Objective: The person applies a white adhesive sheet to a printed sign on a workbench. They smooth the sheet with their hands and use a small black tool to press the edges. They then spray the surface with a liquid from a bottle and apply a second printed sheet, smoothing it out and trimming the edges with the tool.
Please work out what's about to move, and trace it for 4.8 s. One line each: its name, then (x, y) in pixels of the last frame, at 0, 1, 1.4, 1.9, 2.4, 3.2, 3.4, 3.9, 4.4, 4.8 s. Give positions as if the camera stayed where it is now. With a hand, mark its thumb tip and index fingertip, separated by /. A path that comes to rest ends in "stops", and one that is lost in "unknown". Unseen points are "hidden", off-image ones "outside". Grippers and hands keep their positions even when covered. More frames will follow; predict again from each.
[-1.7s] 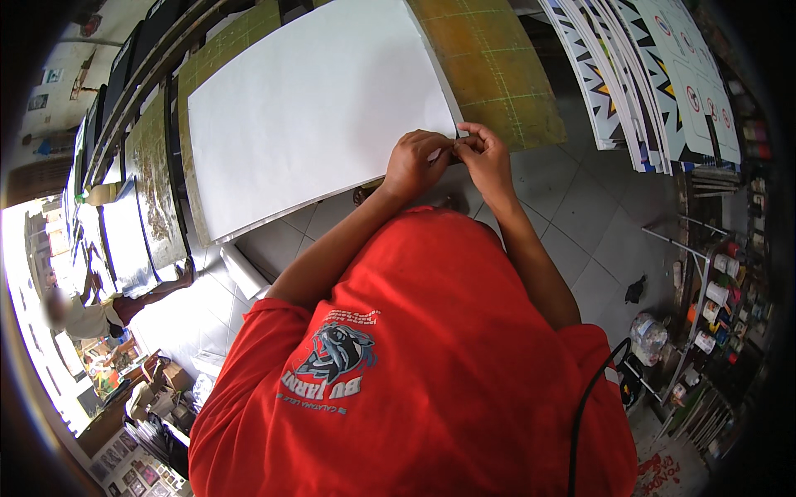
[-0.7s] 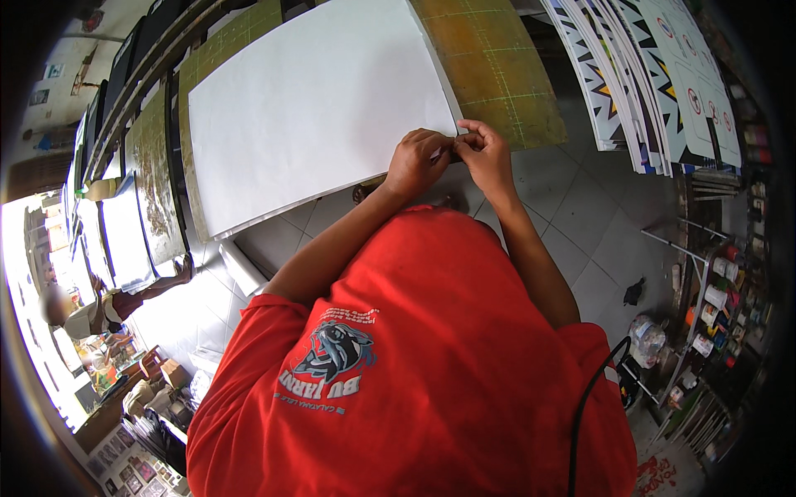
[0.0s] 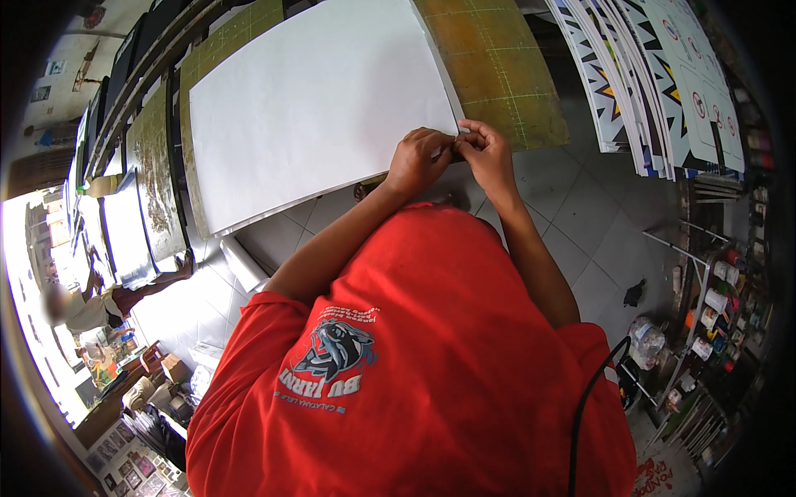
white adhesive sheet with black underside: (316, 106) (317, 106) (316, 106) (314, 106) (309, 106) (292, 111) stops
left hand: (448, 149)/(450, 142) (452, 150)/(450, 144) (451, 146)/(450, 140) (444, 137)/(441, 135) (426, 139)/(423, 144) (433, 117)/(426, 126) (435, 119)/(428, 130) (408, 127)/(411, 141) stops
right hand: (457, 142)/(457, 124) (459, 143)/(459, 120) (457, 142)/(459, 121) (452, 143)/(454, 120) (461, 148)/(462, 132) (440, 137)/(442, 132) (445, 133)/(445, 131) (442, 127)/(445, 128) (423, 84)/(434, 81) (438, 84)/(443, 88)

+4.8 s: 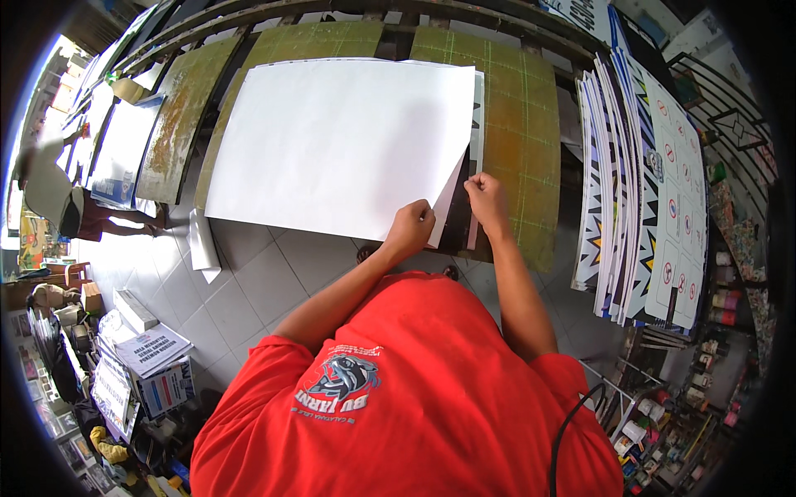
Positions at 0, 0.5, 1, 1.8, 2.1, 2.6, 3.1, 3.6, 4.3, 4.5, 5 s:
left hand: (430, 212)/(426, 219) (470, 164)/(446, 165) (464, 167)/(449, 175) (453, 166)/(446, 177) (454, 168)/(446, 178) (446, 167)/(437, 177) (464, 138)/(451, 144) (462, 146)/(454, 154) (451, 143)/(447, 154) (456, 150)/(450, 158) (460, 149)/(453, 157)
right hand: (466, 182)/(468, 186) (457, 185)/(460, 187) (461, 187)/(461, 186) (463, 174)/(462, 161) (463, 158)/(467, 158) (467, 157)/(469, 153) (464, 154)/(464, 152) (464, 133)/(467, 137) (475, 136)/(477, 142) (476, 139)/(476, 139) (473, 117)/(472, 125)

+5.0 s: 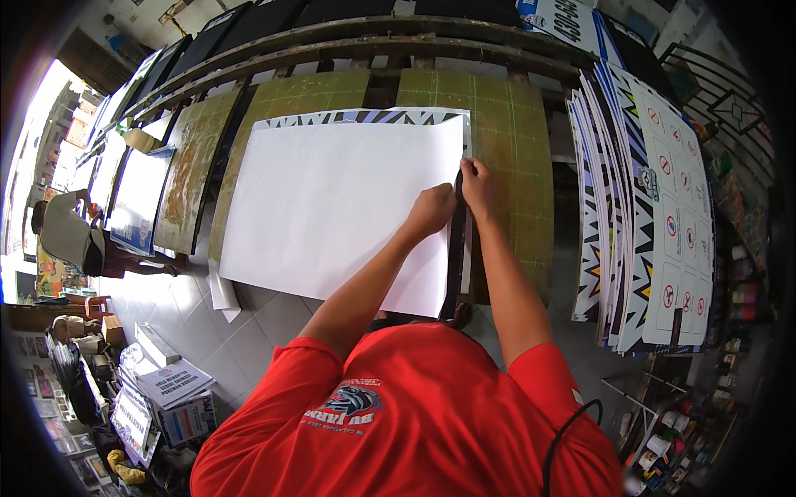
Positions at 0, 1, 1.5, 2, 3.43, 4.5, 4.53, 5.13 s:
left hand: (452, 193)/(446, 201) (455, 152)/(451, 162) (458, 161)/(453, 171) (449, 162)/(449, 173) (460, 166)/(446, 166) (442, 168)/(436, 170) (442, 167)/(436, 170) (429, 166)/(423, 170)
right hand: (463, 158)/(464, 165) (465, 164)/(465, 172) (469, 149)/(470, 155) (470, 151)/(472, 155) (467, 194)/(467, 182) (465, 190)/(465, 164) (465, 191)/(466, 165) unknown

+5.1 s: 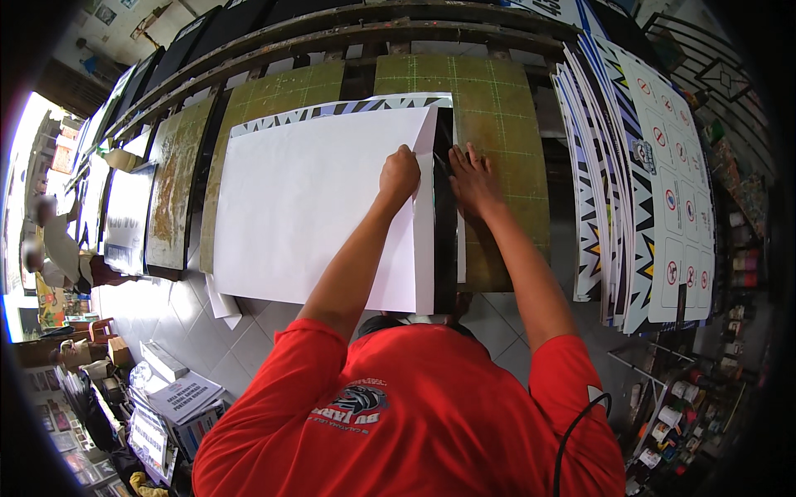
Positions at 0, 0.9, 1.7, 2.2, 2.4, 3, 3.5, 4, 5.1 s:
white adhesive sheet with black underside: (332, 205) (333, 207) (335, 205) (334, 207) (334, 206) (344, 200) (347, 199) (346, 199) (335, 200)
left hand: (413, 153)/(407, 159) (429, 153)/(429, 132) (436, 171)/(423, 131) (426, 173)/(421, 134) (424, 174)/(420, 135) (432, 172)/(430, 139) (431, 219)/(429, 151) stops

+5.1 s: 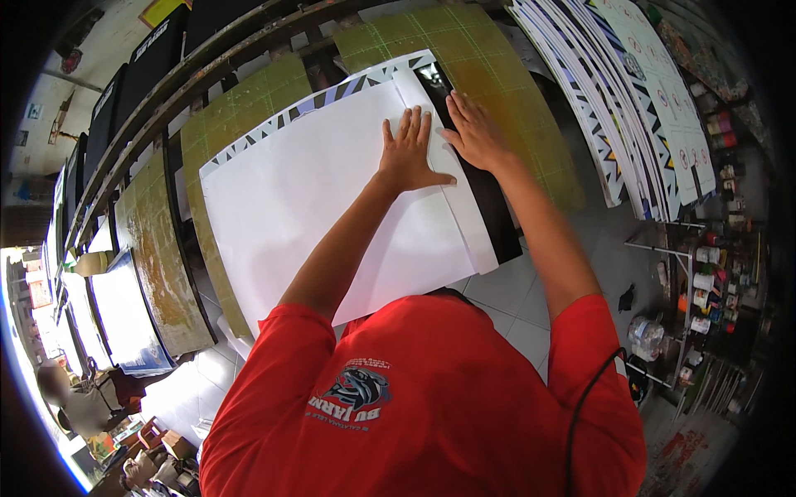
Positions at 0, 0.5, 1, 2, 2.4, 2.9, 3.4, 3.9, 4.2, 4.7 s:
white adhesive sheet with black underside: (351, 199) (352, 200) (356, 195) (371, 182) (373, 188) (370, 189) (375, 182) (356, 189) (354, 193) (371, 189)
small black tool: (695, 181) (695, 181) (695, 181) (695, 181) (695, 181) (695, 181) (695, 181) (695, 181) (693, 174) (713, 206)
left hand: (452, 182)/(427, 115) (445, 187)/(420, 121) (436, 191)/(415, 121) (445, 190)/(430, 120) (439, 193)/(431, 119) (440, 191)/(432, 117) (435, 192)/(427, 119) (443, 140)/(422, 105) (432, 121)/(411, 91) (434, 125)/(417, 83)
right hand: (441, 131)/(449, 98) (443, 132)/(447, 101) (444, 129)/(448, 98) (481, 213)/(488, 173) (484, 217)/(494, 178) (487, 239)/(485, 211) (559, 231)/(557, 221) (685, 182)/(690, 185) (692, 179)/(697, 188) (715, 205)/(719, 210)

